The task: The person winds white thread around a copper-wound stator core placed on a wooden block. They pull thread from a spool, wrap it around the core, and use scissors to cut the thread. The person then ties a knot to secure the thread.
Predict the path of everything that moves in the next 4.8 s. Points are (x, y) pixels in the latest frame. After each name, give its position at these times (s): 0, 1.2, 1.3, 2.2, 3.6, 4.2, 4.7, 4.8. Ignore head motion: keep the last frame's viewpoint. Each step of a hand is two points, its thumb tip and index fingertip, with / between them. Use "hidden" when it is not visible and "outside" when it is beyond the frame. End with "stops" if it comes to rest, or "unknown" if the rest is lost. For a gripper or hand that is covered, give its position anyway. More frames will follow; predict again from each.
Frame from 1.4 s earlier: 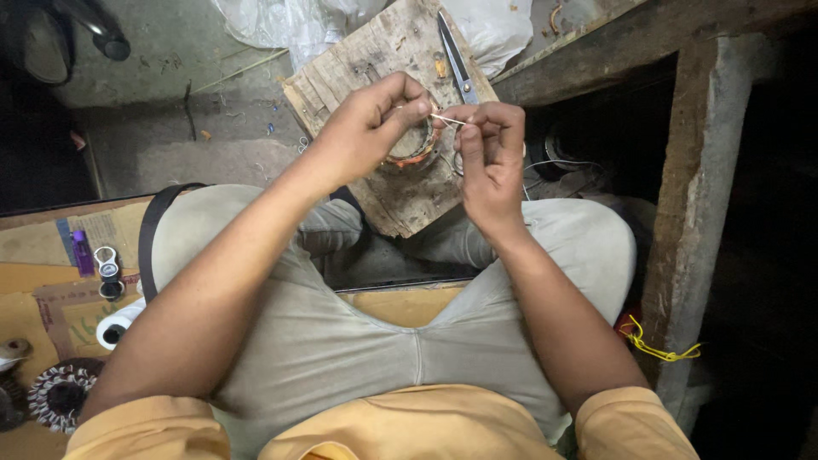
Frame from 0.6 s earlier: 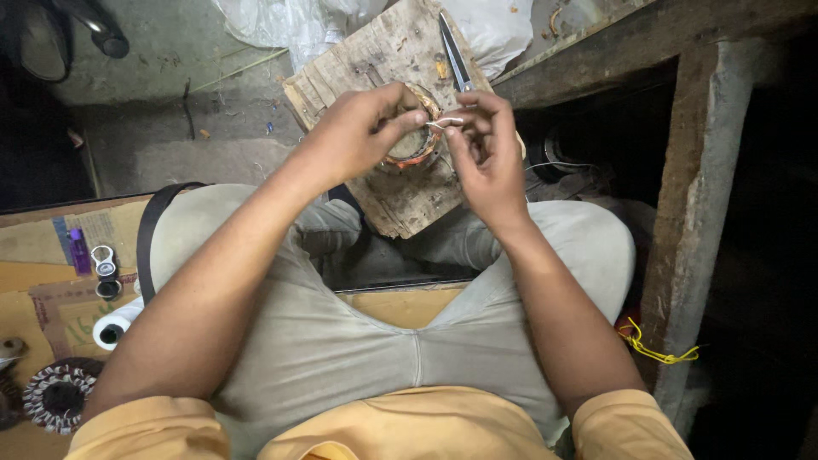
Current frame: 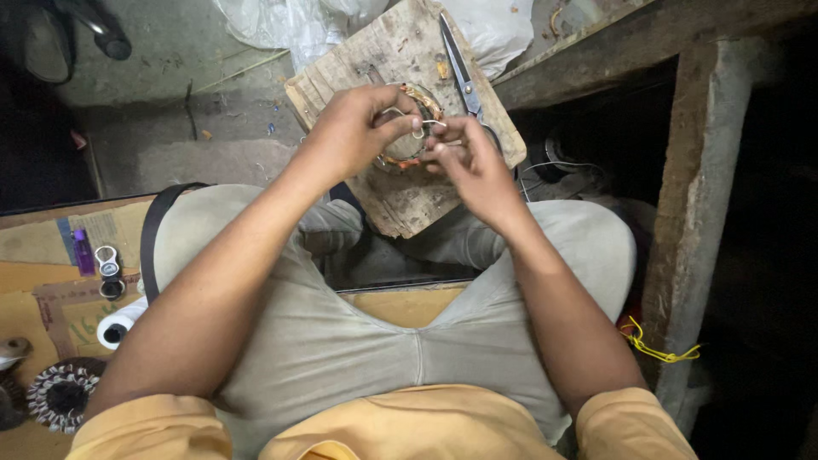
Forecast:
metal scissors: (469, 92) (469, 92) (469, 92) (477, 113) (418, 115) (430, 117) (430, 116) (438, 113)
white thread: (428, 123) (418, 137) (417, 136) (406, 86) (400, 70) (385, 101) (358, 87) (353, 84)
left hand: (414, 125)/(408, 118) (408, 119)/(401, 113) (406, 119)/(401, 113) (389, 75)/(395, 74) (388, 71)/(396, 62) (396, 76)/(400, 65) (398, 78)/(390, 54) (393, 74)/(390, 54)
right hand: (438, 147)/(436, 126) (399, 187)/(407, 183) (411, 185)/(423, 177) (443, 186)/(472, 140) (406, 182)/(454, 158) (412, 191)/(451, 146) (429, 187)/(439, 159) (436, 182)/(441, 161)

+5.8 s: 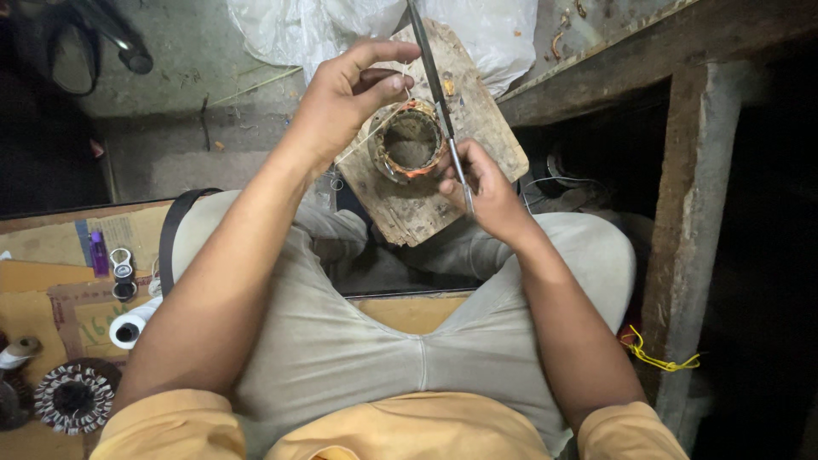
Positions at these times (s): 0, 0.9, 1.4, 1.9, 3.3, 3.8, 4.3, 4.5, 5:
metal scissors: (444, 115) (451, 162) (439, 152) (462, 125) (473, 101) stops
copper-wound stator core: (409, 142) (409, 142) (409, 142) (409, 142) (409, 142) (422, 139) (401, 122) (404, 134) (397, 129)
white thread: (401, 89) (395, 121) (391, 131) (375, 41) (451, 160) (462, 190) (446, 188) (441, 191) (431, 192)
left hand: (403, 80)/(414, 54) (394, 118)/(419, 87) (395, 118)/(422, 96) (360, 82)/(358, 18) (440, 194)/(448, 178) (422, 182)/(413, 147) (373, 154)/(386, 148) (384, 74)/(404, 91) (378, 77)/(369, 76)
right hand: (437, 186)/(445, 167) (504, 215)/(466, 211) (486, 202)/(462, 213) (514, 179)/(476, 188) (475, 132)/(448, 134) (506, 125)/(499, 134) (469, 149)/(474, 150) (475, 144)/(477, 149) (460, 154)/(469, 154)

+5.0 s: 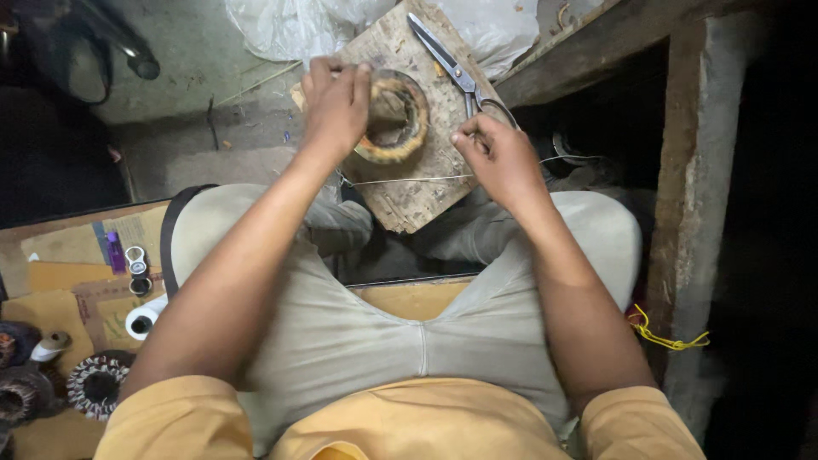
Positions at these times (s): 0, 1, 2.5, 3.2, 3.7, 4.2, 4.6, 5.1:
white thread: (428, 179) (418, 182) (402, 181) (402, 184) (417, 185) (418, 184) (422, 185) (410, 182)
left hand: (370, 65)/(362, 66) (384, 116)/(395, 114) (389, 127)/(402, 126) (401, 122)/(398, 125) (419, 116)/(393, 122) (420, 119)/(400, 132) (422, 121)/(410, 145) (433, 118)/(406, 141)
right hand: (455, 139)/(466, 138) (445, 133)/(452, 146) (428, 149)/(419, 163) (425, 159)/(419, 165) (437, 152)/(433, 158) (427, 144)/(425, 159) (438, 142)/(446, 164) (418, 143)/(410, 154)

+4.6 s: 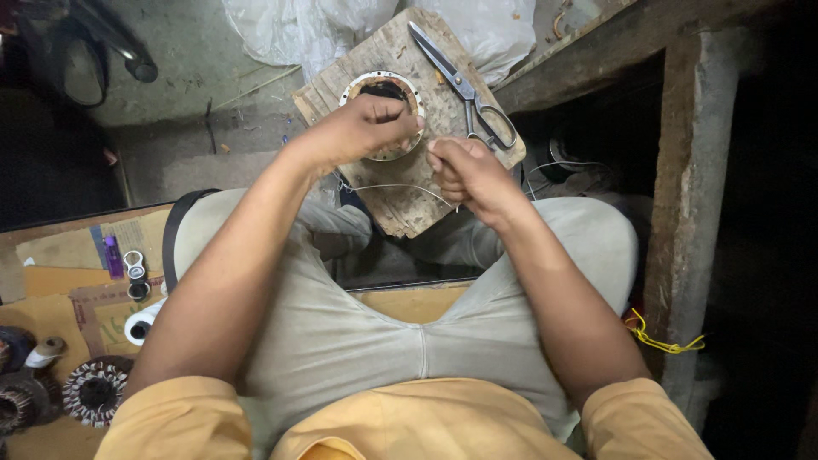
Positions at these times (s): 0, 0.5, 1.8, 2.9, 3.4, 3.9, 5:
white thread: (419, 188) (407, 185) (463, 97) (449, 128) (436, 132) (427, 97) (437, 95)
left hand: (419, 123)/(407, 147) (430, 121)/(403, 143) (211, 15)/(152, 12) (401, 112)/(417, 110) (300, 65)/(310, 40) (68, 0)/(69, 7) (218, 18)/(198, 9)
right hand: (435, 145)/(443, 166) (415, 146)/(407, 156) (524, 119)/(514, 147) (470, 128)/(454, 152) (483, 137)/(475, 162) (523, 130)/(515, 156) (487, 119)/(476, 132)

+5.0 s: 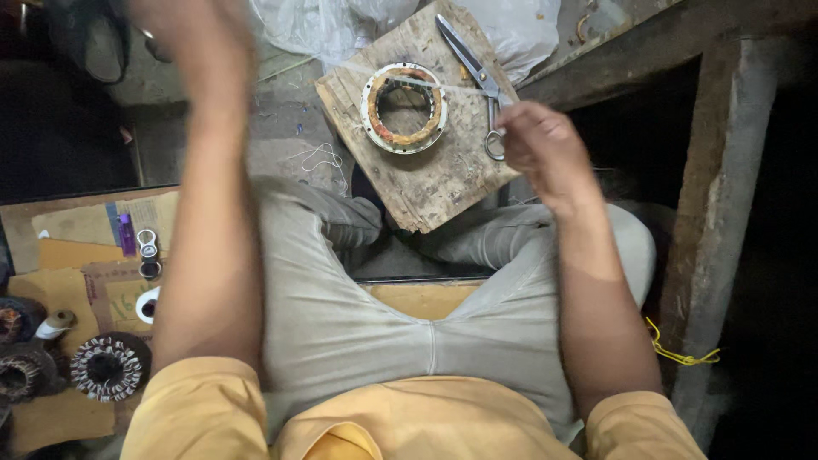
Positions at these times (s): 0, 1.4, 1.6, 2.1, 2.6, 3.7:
white thread: (458, 89) (430, 143) (433, 137) (433, 132) (447, 114) (456, 127)
left hand: (235, 2)/outside (405, 109)/(404, 95) (408, 119)/(412, 107) (416, 115)/(421, 103) (442, 98)/(434, 109) (440, 122)/(436, 118)
right hand: (509, 116)/(497, 129) (446, 147)/(449, 114) (449, 144)/(451, 125) (450, 141)/(447, 128) (461, 124)/(458, 112) (476, 119)/(456, 141)

